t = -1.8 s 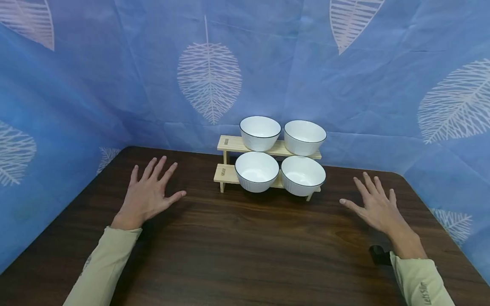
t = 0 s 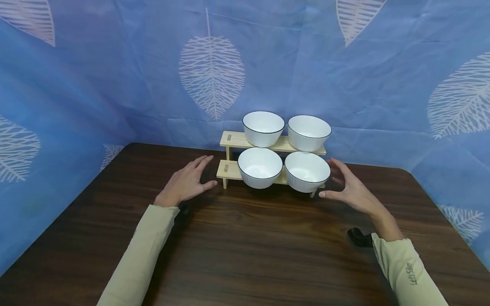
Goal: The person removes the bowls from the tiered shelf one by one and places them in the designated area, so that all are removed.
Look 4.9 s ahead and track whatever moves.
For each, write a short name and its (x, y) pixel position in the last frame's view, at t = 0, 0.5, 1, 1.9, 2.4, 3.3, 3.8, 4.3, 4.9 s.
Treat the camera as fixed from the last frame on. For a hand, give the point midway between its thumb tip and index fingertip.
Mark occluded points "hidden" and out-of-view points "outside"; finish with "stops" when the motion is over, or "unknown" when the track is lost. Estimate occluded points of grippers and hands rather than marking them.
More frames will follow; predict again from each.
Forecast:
white bowl with dark rim: (307, 172) (307, 172) (307, 172) (307, 171) (307, 172) (311, 178) (306, 186) (302, 191) (291, 202)
left hand: (220, 169) (229, 167) stops
right hand: (331, 174) (328, 172) (322, 172) (317, 168) (317, 170) (324, 176) (319, 183) (315, 188) (303, 199)

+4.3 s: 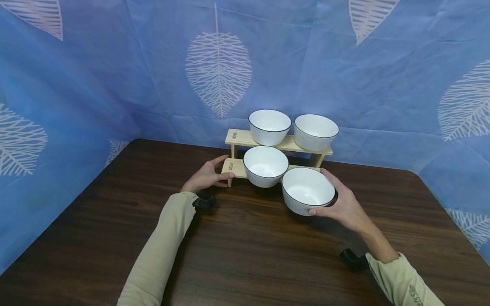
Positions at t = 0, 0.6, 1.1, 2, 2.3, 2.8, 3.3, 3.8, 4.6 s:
white bowl with dark rim: (308, 191) (296, 202) (282, 208) (262, 214) (257, 214) (244, 215) (236, 207) stops
right hand: (321, 189) (309, 199) (295, 204) (275, 208) (271, 209) (259, 215) (263, 209) (283, 193) (289, 172)

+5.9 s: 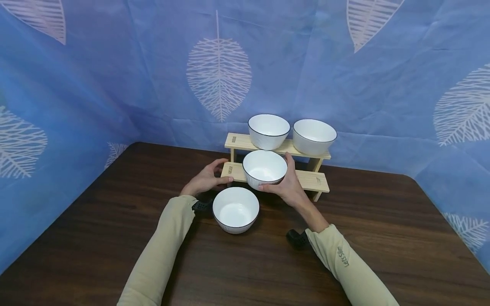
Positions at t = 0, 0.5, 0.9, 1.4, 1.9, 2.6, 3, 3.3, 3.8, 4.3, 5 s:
white bowl with dark rim: (265, 170) (264, 170) (268, 172) (278, 175) (282, 179) (287, 189) (289, 194) (289, 198) (289, 204) (288, 208) (286, 212)
right hand: (279, 167) (274, 167) (281, 167) (293, 172) (298, 176) (301, 186) (302, 190) (303, 194) (303, 199) (303, 203) (301, 206)

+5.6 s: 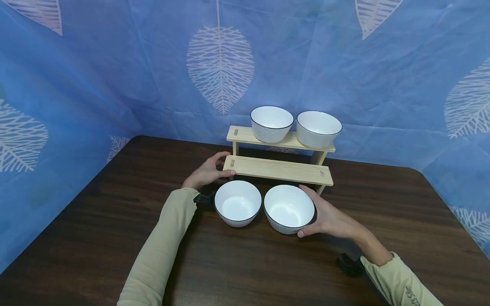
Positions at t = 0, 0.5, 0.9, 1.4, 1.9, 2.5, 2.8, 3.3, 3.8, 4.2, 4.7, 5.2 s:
right hand: (304, 208) (304, 206) (310, 196) (317, 181) (326, 169) (341, 150) (345, 140) (339, 135) (337, 129) (334, 126) (331, 123) (330, 126)

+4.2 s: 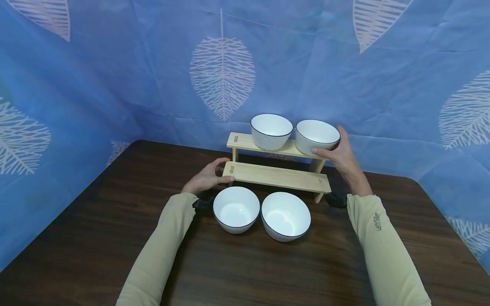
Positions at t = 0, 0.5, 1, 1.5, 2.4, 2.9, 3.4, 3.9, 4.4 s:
white bowl with dark rim: (317, 139) (316, 138) (316, 138) (317, 140) (330, 144) (332, 148) (336, 154) (338, 165) (347, 176)
right hand: (333, 135) (330, 132) (329, 134) (331, 136) (343, 140) (347, 145) (350, 151) (354, 161) (362, 172)

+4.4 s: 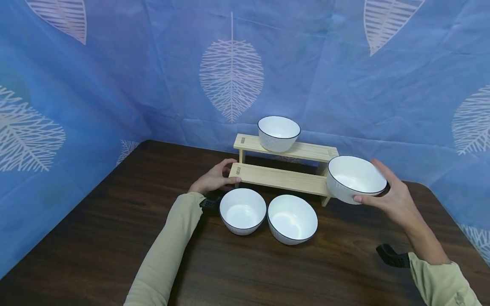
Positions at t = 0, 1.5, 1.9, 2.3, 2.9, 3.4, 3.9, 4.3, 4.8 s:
white bowl with dark rim: (356, 179) (348, 211) (347, 220) (347, 227) (345, 229) stops
right hand: (371, 175) (363, 207) (361, 214) (362, 219) (361, 227) (362, 224) (355, 204) (342, 189) (337, 166)

